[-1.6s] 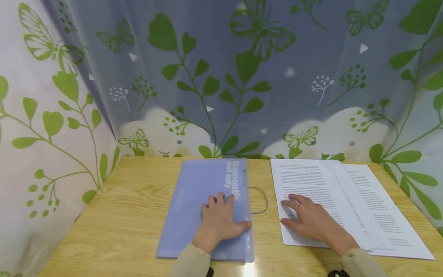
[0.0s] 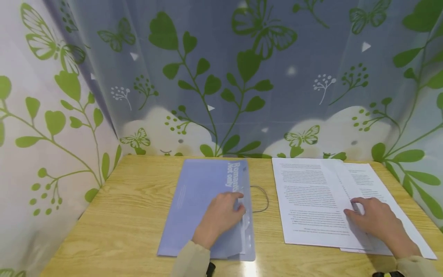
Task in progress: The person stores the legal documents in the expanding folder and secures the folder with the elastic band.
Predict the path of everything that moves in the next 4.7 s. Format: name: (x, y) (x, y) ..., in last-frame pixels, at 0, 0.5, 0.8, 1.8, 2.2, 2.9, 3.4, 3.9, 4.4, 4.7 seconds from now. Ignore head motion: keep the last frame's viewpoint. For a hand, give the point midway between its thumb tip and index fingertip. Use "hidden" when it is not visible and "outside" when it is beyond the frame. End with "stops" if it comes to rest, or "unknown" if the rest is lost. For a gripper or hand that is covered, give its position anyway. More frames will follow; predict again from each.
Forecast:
translucent purple expanding folder: (208, 207) (209, 207) (211, 206) (216, 204) (215, 202) (217, 205) stops
set of white printed documents: (314, 199) (314, 199) (314, 199) (317, 201) (318, 200) (318, 200) (320, 200) (321, 198) (320, 194) (320, 193)
left hand: (241, 197) (234, 187) (230, 182) (211, 170) (205, 168) (211, 172) stops
right hand: (343, 204) (347, 205) (347, 206) (348, 205) (348, 204) (348, 201) (348, 196) (347, 194) stops

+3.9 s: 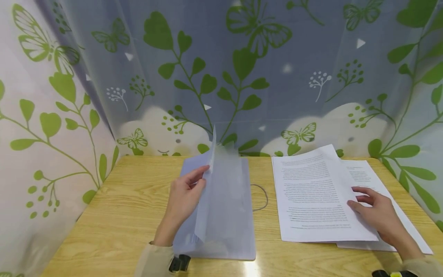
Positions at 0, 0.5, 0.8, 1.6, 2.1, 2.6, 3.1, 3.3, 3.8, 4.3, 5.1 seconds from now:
set of white printed documents: (318, 195) (316, 191) (317, 190) (315, 188) (310, 185) (305, 183) (298, 181) (295, 180) (286, 179) (272, 177) (259, 178)
right hand: (344, 191) (343, 190) (343, 188) (341, 184) (339, 181) (335, 177) (330, 175) (327, 174) (319, 171) (306, 169) (293, 168)

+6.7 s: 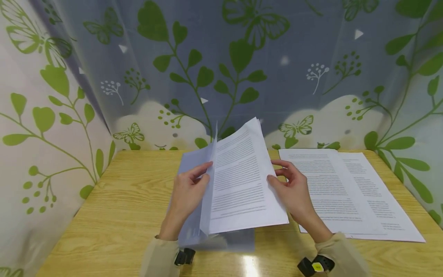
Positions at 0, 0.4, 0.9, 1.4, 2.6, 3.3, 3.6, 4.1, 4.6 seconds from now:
set of white printed documents: (241, 180) (238, 181) (236, 182) (235, 182) (229, 184) stops
right hand: (267, 167) (262, 169) (259, 171) (261, 170) (248, 173) (241, 177) (237, 178) (239, 180) (244, 176)

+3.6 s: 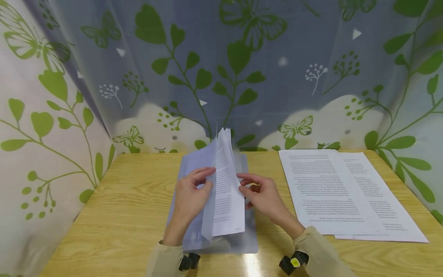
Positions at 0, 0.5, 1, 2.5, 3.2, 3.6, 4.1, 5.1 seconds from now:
right hand: (237, 180) (239, 182) (244, 178) (238, 184) (258, 180) (276, 176) (303, 173) (334, 179)

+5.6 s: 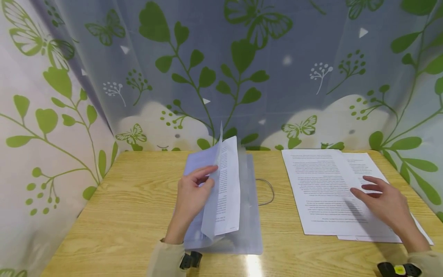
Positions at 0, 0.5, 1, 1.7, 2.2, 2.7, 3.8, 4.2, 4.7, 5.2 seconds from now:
set of white printed documents: (331, 191) (331, 191) (331, 191) (332, 192) (333, 192) (332, 190) (331, 186) (330, 185) (326, 182) (324, 179)
right hand: (351, 181) (358, 191) (355, 194) (358, 192) (360, 194) (364, 188) (360, 184) (360, 183) (355, 180) (356, 178)

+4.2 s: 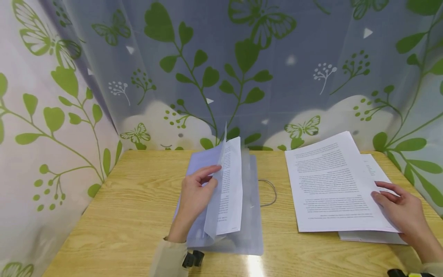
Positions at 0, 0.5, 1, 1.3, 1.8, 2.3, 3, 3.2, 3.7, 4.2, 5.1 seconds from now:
set of white printed documents: (333, 185) (328, 182) (327, 179) (323, 178) (314, 180) (306, 183) (301, 188) (299, 188) (293, 186) (287, 184) (278, 184)
right hand: (363, 184) (358, 181) (359, 179) (357, 179) (347, 179) (340, 178) (337, 179) (334, 179) (326, 176) (320, 176) (310, 177)

